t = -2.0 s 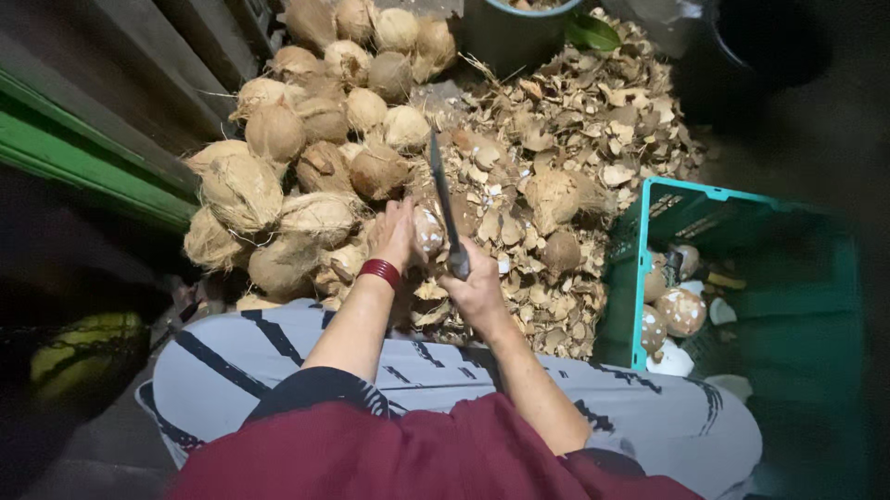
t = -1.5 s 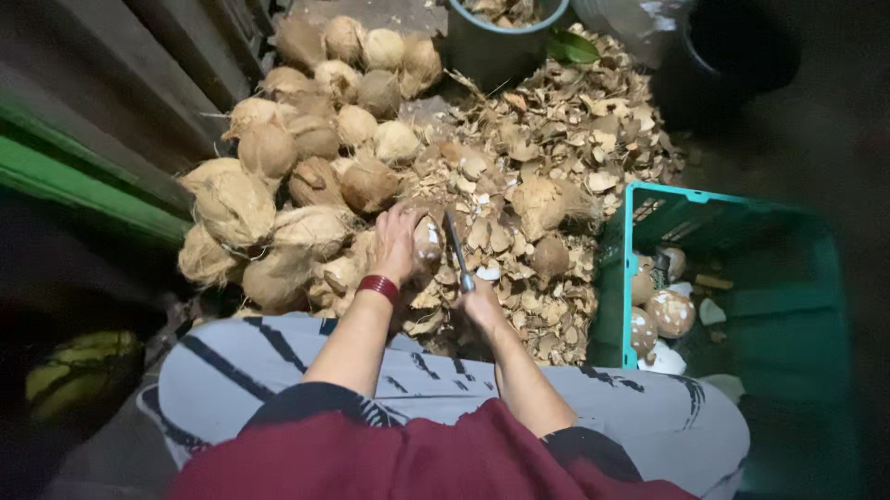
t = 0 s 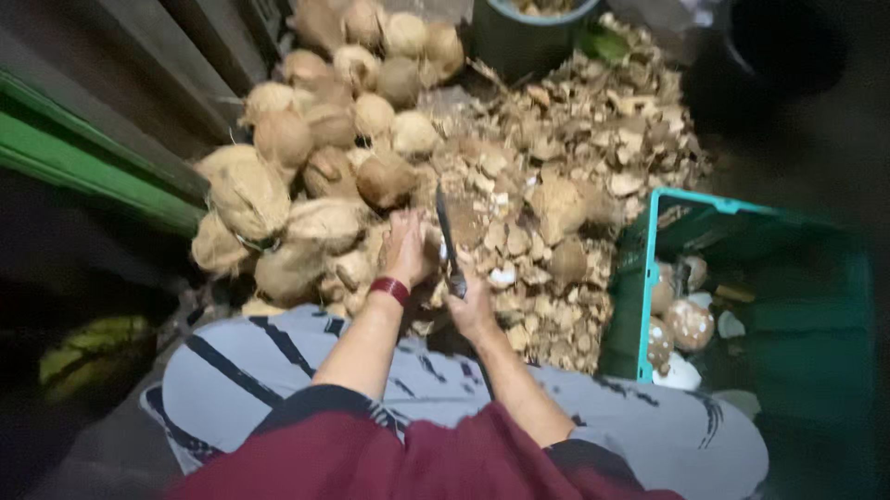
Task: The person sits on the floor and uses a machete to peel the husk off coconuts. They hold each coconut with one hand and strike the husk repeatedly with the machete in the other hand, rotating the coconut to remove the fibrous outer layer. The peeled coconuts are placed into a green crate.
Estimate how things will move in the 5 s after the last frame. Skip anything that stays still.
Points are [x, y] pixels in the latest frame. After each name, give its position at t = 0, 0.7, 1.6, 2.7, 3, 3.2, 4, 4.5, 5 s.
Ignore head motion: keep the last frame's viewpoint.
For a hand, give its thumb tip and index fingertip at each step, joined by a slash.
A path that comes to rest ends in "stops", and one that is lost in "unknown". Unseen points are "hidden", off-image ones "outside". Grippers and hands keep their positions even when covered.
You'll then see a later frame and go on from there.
machete with wooden handle: [452, 261] [471, 265] [442, 265] [415, 276] [420, 302] [434, 287] [424, 276] [434, 275] [434, 278]
peeled coconut with white patches: [424, 244] [435, 240] [420, 255] [387, 266] [382, 275] [394, 260] [395, 258] [401, 261] [407, 264]
left hand: [434, 255]/[426, 208] [453, 262]/[422, 206] [433, 242]/[420, 210] [395, 266]/[387, 234] [401, 281]/[372, 247] [404, 271]/[385, 230] [401, 282]/[388, 236] [407, 276]/[390, 237] [411, 274]/[404, 232]
right hand: [448, 291]/[451, 281] [467, 303]/[472, 296] [448, 305]/[446, 295] [409, 316]/[414, 297] [407, 335]/[411, 329] [427, 318]/[426, 310] [419, 304]/[420, 289] [422, 304]/[419, 300] [426, 306]/[429, 302]

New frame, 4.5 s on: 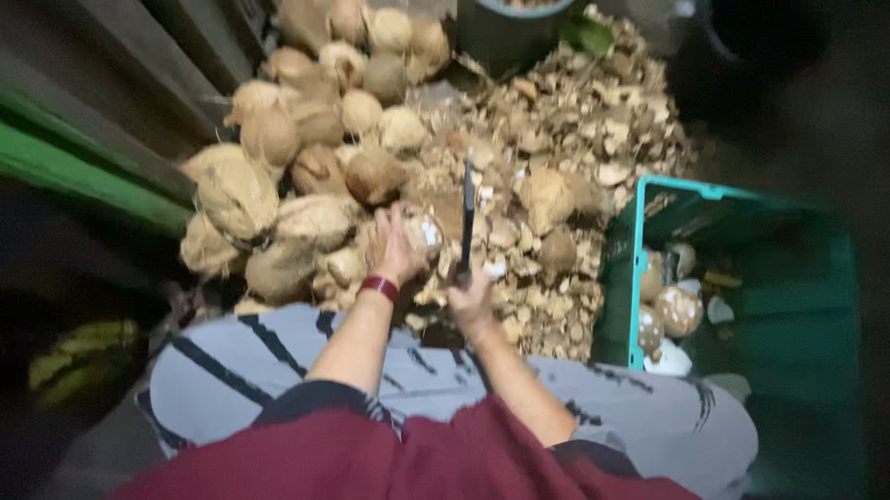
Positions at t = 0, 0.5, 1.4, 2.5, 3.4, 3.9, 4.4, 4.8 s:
peeled coconut with white patches: [421, 235] [427, 239] [435, 237] [428, 232] [436, 231] stops
left hand: [429, 253]/[408, 204] [432, 252]/[423, 200] [432, 244]/[434, 209] [440, 244]/[424, 210] [446, 246]/[427, 199] [442, 233]/[439, 203] stops
right hand: [450, 285]/[446, 281] [451, 290]/[454, 285] [456, 295]/[461, 289] [460, 292]/[465, 274] [464, 284]/[466, 280] [464, 293]/[469, 267] [457, 283]/[468, 268] [463, 290]/[465, 282]

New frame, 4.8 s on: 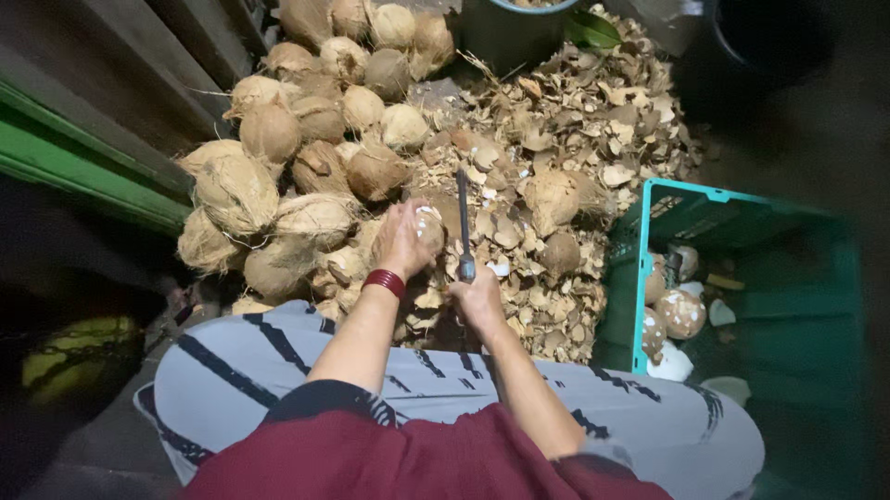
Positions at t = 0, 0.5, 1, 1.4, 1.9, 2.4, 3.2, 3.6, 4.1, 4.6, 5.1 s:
machete with wooden handle: [466, 247] [466, 242] [464, 259] [451, 255] [449, 254] [466, 265] [460, 270] [447, 247] [467, 241] [462, 264] [455, 266]
left hand: [434, 235]/[424, 203] [435, 231]/[425, 198] [433, 243]/[415, 197] [427, 242]/[415, 198] [425, 237]/[421, 194] [434, 266]/[423, 209] [432, 262]/[424, 210] [425, 259]/[416, 203] [447, 249]/[426, 208] [426, 264]/[427, 209] [423, 255]/[423, 217]
right hand: [452, 289]/[454, 281] [454, 285]/[461, 279] [452, 290]/[457, 290] [441, 299]/[449, 286] [443, 290]/[445, 279] [455, 298]/[458, 296] [443, 296]/[447, 294] [441, 282]/[443, 274] [453, 284]/[463, 277] [448, 299]/[454, 297] [436, 300]/[441, 301]

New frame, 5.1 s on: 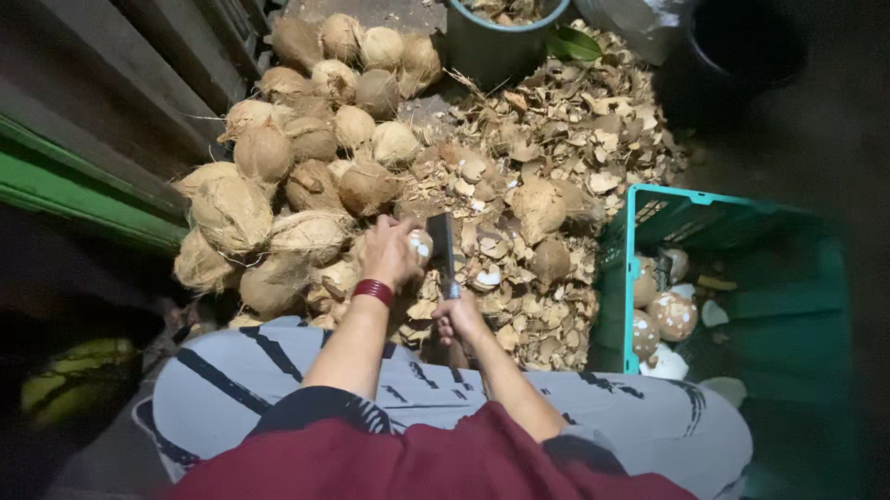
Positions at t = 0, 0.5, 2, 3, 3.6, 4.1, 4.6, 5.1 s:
left hand: [416, 266]/[414, 228] [424, 267]/[434, 224] [425, 277]/[414, 224] [423, 267]/[404, 225] [422, 269]/[403, 228] [425, 283]/[408, 233] [418, 261]/[408, 233] [419, 268]/[406, 224]
right hand: [432, 311]/[437, 311] [450, 313]/[455, 308] [445, 316]/[450, 309] [438, 300]/[439, 295] [432, 315]/[436, 317] [436, 317]/[442, 312] [435, 306]/[436, 296] [435, 315]/[443, 309]

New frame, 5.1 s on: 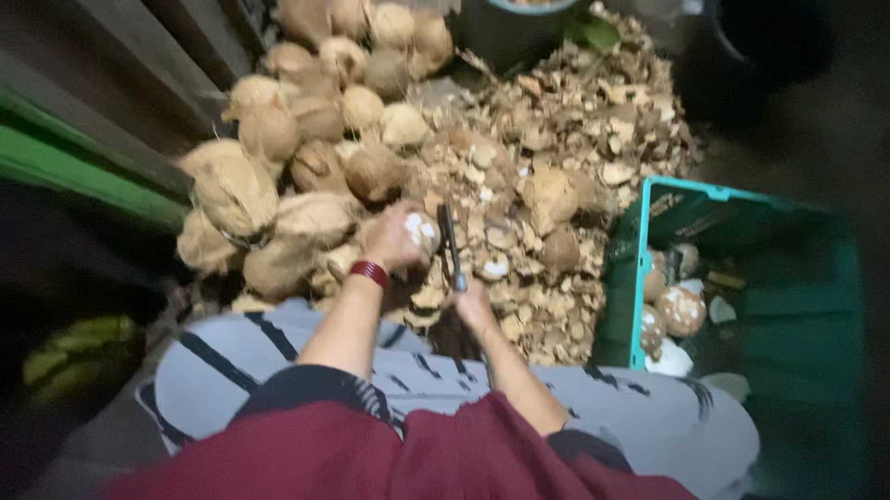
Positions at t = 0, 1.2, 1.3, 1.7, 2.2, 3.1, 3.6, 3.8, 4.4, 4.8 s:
machete with wooden handle: [456, 268] [461, 235] [453, 243] [465, 233] [481, 244] [460, 261] [465, 256] [461, 240] [444, 253] [445, 251]
left hand: [432, 249]/[423, 202] [434, 206]/[422, 191] [433, 204]/[424, 189] [434, 224]/[438, 189] [423, 195]/[422, 195] [426, 260]/[402, 206] [427, 255]/[403, 204] [431, 250]/[405, 200] [426, 241]/[412, 218] [422, 253]/[413, 211]
right hand: [444, 299]/[452, 294] [455, 280]/[457, 267] [455, 281]/[457, 276] [453, 276]/[462, 271] [461, 277]/[465, 276] [444, 293]/[450, 291] [446, 288]/[449, 287] [444, 276]/[453, 276] [448, 288]/[449, 280] [450, 289]/[451, 274]

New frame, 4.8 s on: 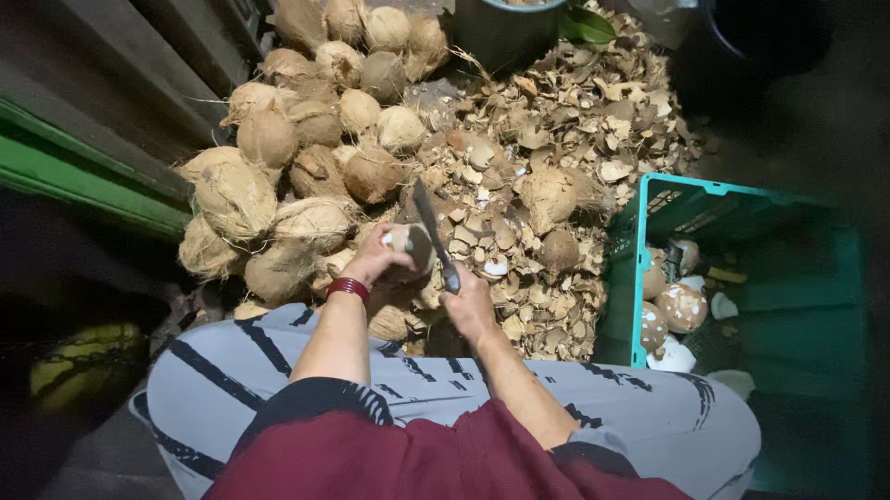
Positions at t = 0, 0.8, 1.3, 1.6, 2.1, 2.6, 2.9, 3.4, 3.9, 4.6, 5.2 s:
machete with wooden handle: [442, 257] [463, 271] [460, 266] [466, 242] [491, 246] [491, 246] [491, 246] [455, 238] [450, 241] [448, 244] [449, 285]
peeled coconut with white patches: [407, 251] [424, 244] [405, 236] [412, 240] [532, 242] [742, 329] [693, 346] stops
oblong coconut with fibrous husk: [281, 271] [281, 271] [281, 271] [281, 271] [281, 271] [281, 271] [281, 271] [281, 271] [281, 271] [265, 254] [318, 229]
left hand: [419, 260]/[409, 219] [435, 263]/[423, 216] [413, 226]/[399, 207] [423, 231]/[396, 211] [499, 247]/[501, 219] [425, 229]/[401, 198] [450, 278]/[438, 243] [453, 284]/[440, 258] [420, 274]/[410, 279] [309, 262]/[239, 230] [297, 212]/[320, 198]
right hand: [448, 295]/[449, 280] [454, 302]/[454, 299] [454, 305]/[459, 300] [464, 269]/[473, 255] [508, 254]/[535, 201] [726, 304]/[731, 293] [700, 309]/[701, 309] [473, 279]/[489, 235] [483, 286]/[502, 233] [470, 287]/[495, 236] [447, 278]/[448, 282]

